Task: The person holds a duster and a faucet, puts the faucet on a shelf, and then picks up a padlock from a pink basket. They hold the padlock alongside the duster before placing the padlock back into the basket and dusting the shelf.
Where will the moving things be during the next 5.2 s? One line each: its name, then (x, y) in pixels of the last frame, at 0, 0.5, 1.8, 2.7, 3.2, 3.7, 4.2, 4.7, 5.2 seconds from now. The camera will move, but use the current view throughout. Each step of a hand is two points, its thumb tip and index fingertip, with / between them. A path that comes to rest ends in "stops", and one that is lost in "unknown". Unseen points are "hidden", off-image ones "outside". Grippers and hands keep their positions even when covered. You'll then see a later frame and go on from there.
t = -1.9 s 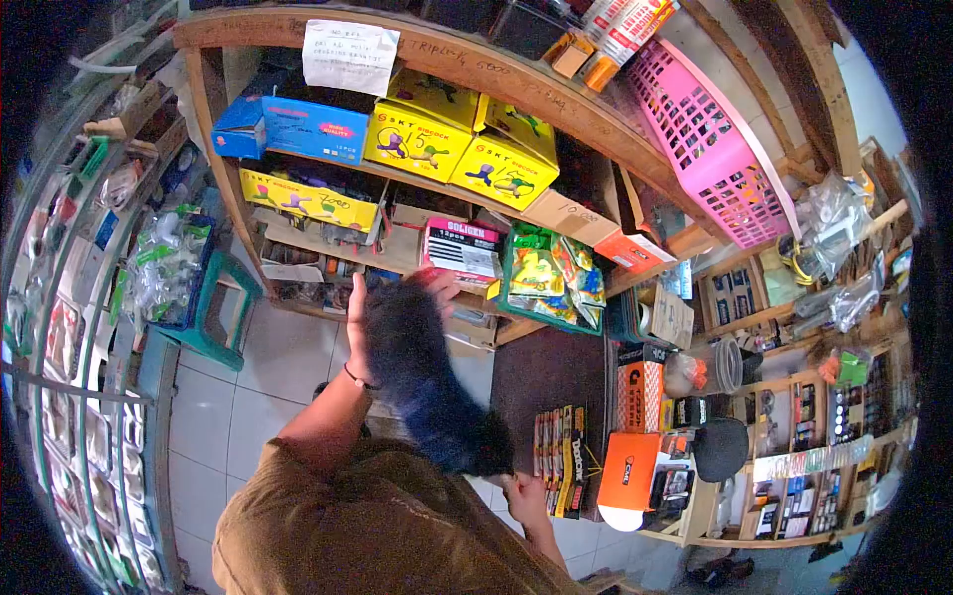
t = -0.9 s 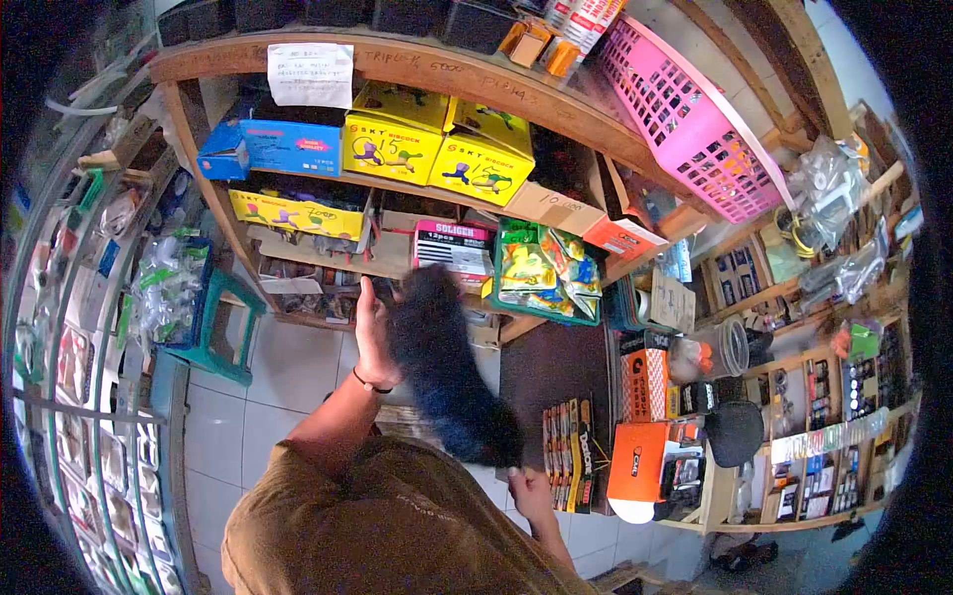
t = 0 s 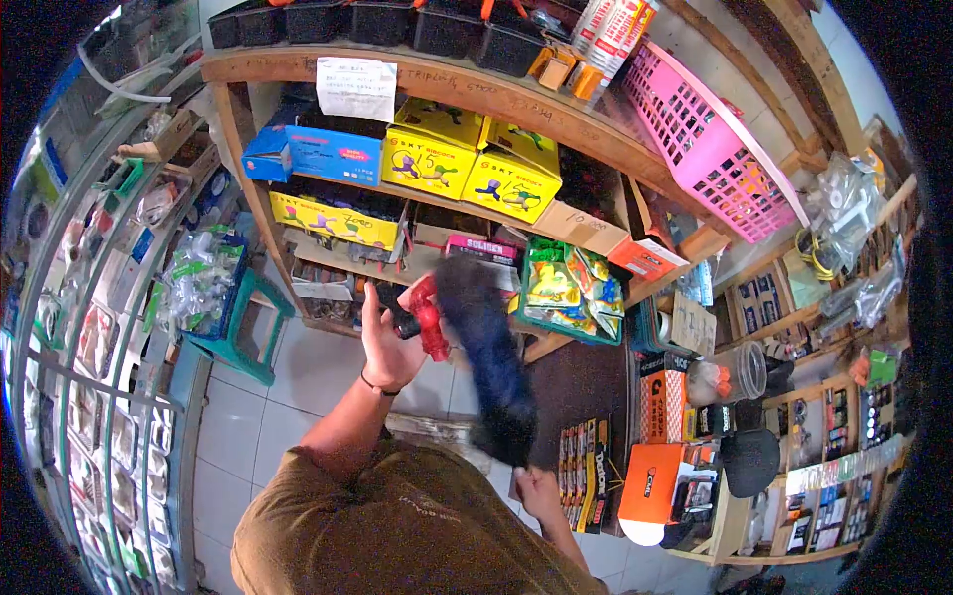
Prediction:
black and blue feather duster with pink handle: (490, 361) (482, 351) (472, 336) (425, 339) (409, 352) (398, 360) (391, 358) (382, 364) (406, 353)
red plastic faucet with black handle: (423, 317) (407, 316) (380, 268) hidden hidden (357, 253) (357, 247) (353, 259) (369, 251)
left hand: (354, 284)/(431, 271) (336, 288)/(407, 272) (319, 227)/(397, 212) (294, 233)/(372, 216) (293, 232)/(375, 217) (294, 237)/(372, 216) (299, 235)/(376, 217) (297, 236)/(373, 218) (319, 239)/(383, 228)
right hand: (514, 472)/(521, 485) (505, 468)/(512, 485) (509, 440)/(512, 462) (473, 436)/(485, 451) (469, 444)/(483, 459) (469, 438)/(486, 455) stops

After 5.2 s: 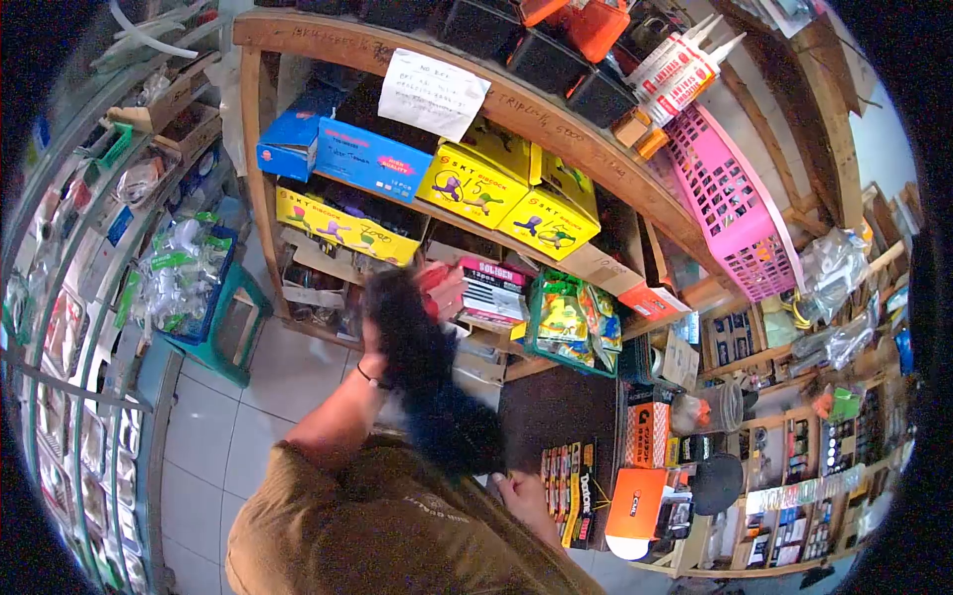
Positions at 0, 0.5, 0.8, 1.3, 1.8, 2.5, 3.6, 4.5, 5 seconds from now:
black and blue feather duster with pink handle: (433, 387) (481, 360) (475, 368) (460, 366) (479, 356) (478, 356) (474, 350) (399, 412) (412, 409)
red plastic faucet with black handle: (430, 290) (428, 316) (429, 322) (395, 332) (393, 338) (399, 336) (403, 329) (397, 329) (409, 326)
left hand: (371, 269)/(446, 265) (391, 282)/(438, 277) (398, 286)/(420, 290) (387, 291)/(426, 282) (387, 282)/(429, 278) (392, 279)/(434, 275) (386, 277)/(421, 276) (392, 275)/(430, 272) (399, 285)/(436, 277)

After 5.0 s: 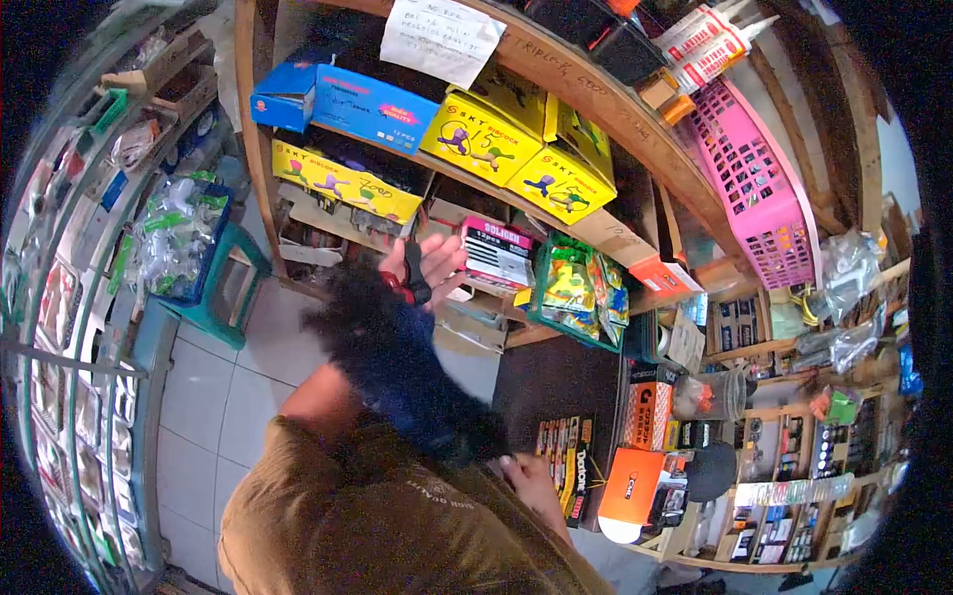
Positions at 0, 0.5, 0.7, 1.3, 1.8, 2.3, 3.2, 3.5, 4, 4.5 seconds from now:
black and blue feather duster with pink handle: (407, 376) (472, 398) (496, 367) (560, 147) (552, 166) stops
red plastic faucet with black handle: (405, 286) (481, 314) (455, 317) (360, 329) (441, 394) (584, 448) (653, 275) (669, 242) (627, 211) (664, 230)
left hand: (395, 241)/(437, 233) (476, 279)/(513, 274) (470, 275)/(500, 277) (346, 311)/(356, 302) (429, 402)/(413, 366) (582, 437)/(570, 404) (639, 279)/(638, 268) (645, 239)/(643, 226) (620, 234)/(616, 231) (623, 248)/(627, 240)
right hand: (503, 459)/(509, 474) (544, 478)/(544, 493) (540, 473)/(533, 495) (576, 185)/(554, 196) (479, 403)/(473, 406) (572, 464)/(582, 433) (646, 293)/(667, 271) (663, 254)/(676, 237) (628, 221)/(628, 201) (656, 264)/(661, 258)

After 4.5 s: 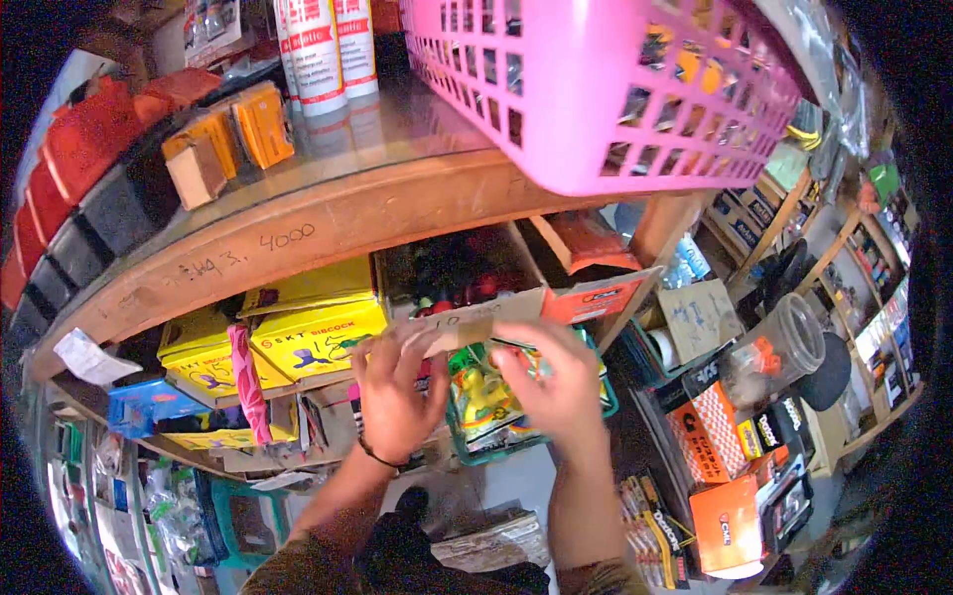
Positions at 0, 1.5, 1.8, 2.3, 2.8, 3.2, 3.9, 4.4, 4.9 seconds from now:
black and blue feather duster with pink handle: (246, 372) (246, 372) (246, 372) (246, 372) (246, 372) (244, 360) (192, 449) (151, 175) (186, 56)
left hand: (442, 367)/(438, 351) outside outside outside outside/(457, 586) (246, 351)/(187, 371) outside unknown
right hand: (505, 355)/(510, 334) outside outside outside (714, 388)/(697, 388) unknown

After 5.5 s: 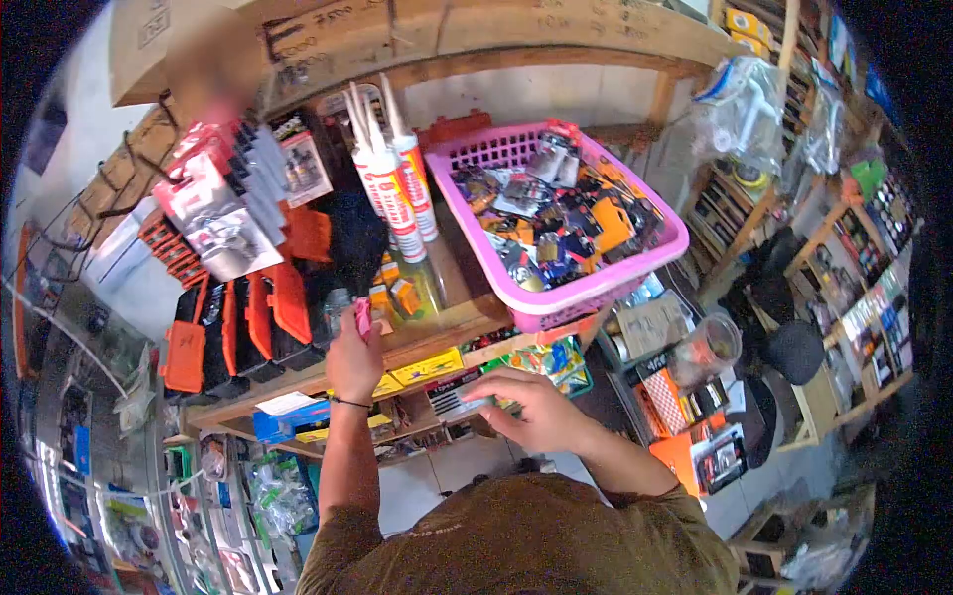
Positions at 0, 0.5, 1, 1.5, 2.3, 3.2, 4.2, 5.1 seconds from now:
black and blue feather duster with pink handle: (357, 253) (361, 258) (362, 252) (362, 252) (362, 252) (362, 252) (362, 252) (397, 302)
brass padlock on dark blue card: hidden hidden hidden hidden hidden (533, 170) (452, 486) (398, 503)
left hand: (374, 326)/(355, 306) (375, 328)/(358, 309) (573, 208)/(557, 204) (548, 241)/(527, 237) (546, 208)/(534, 204) (564, 168)/(513, 176) (428, 467)/(449, 452) (377, 496)/(394, 476)
right hand: (489, 413)/(475, 397) (600, 338)/(588, 321) (597, 206)/(595, 200) (590, 250)/(577, 224) (597, 206)/(586, 199) (575, 212)/(580, 197) (472, 436)/(471, 447) (458, 454)/(445, 439)

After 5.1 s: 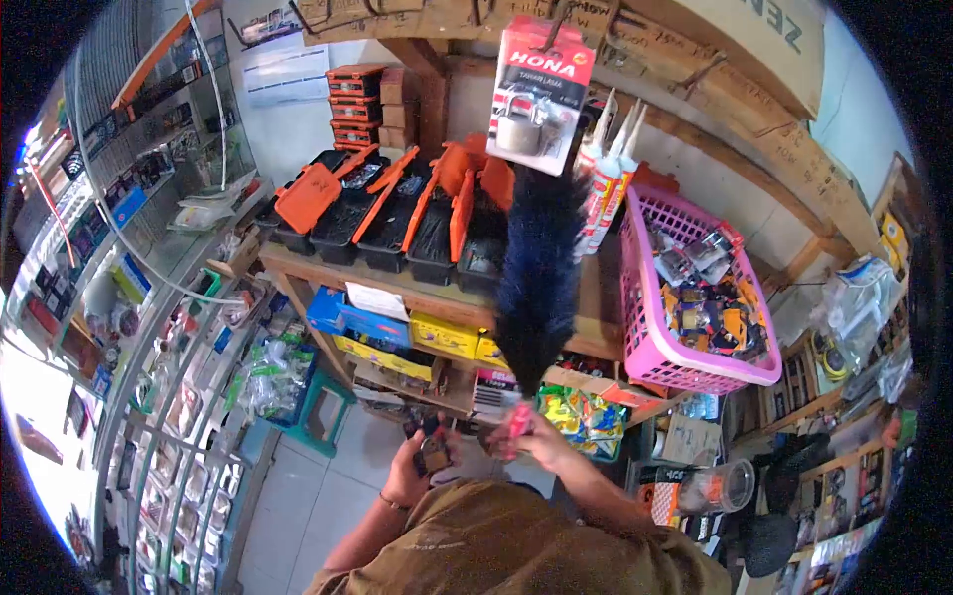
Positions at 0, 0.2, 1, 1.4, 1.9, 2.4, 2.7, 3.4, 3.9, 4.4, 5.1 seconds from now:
black and blue feather duster with pink handle: (539, 283) (502, 351) (522, 373) (485, 441) (494, 441) (505, 408) (479, 437) (541, 364) (559, 377) (546, 380) (451, 407)
brass padlock on dark blue card: (432, 451) (426, 405) (482, 372) (543, 373) (553, 384) (537, 332) (530, 362) (521, 364) (545, 360) (523, 350) (442, 313)
left hand: (420, 433)/(443, 424) (425, 407)/(440, 389) (412, 336)/(495, 294) (473, 366)/(560, 326) (485, 374)/(570, 332) (474, 345)/(557, 316) (464, 342)/(551, 315) (454, 337)/(541, 303) (490, 327)/(559, 303) (462, 315)/(554, 293) (360, 288)/(464, 262)
right hand: (507, 441)/(506, 421) (529, 472)/(532, 470) (580, 480)/(580, 482) (587, 494)/(590, 496) (584, 497)/(587, 500) (578, 489)/(584, 496) (574, 491)/(581, 494) (572, 469)/(569, 475) (583, 485)/(583, 492) (578, 485)/(585, 492) (542, 474)/(552, 482)

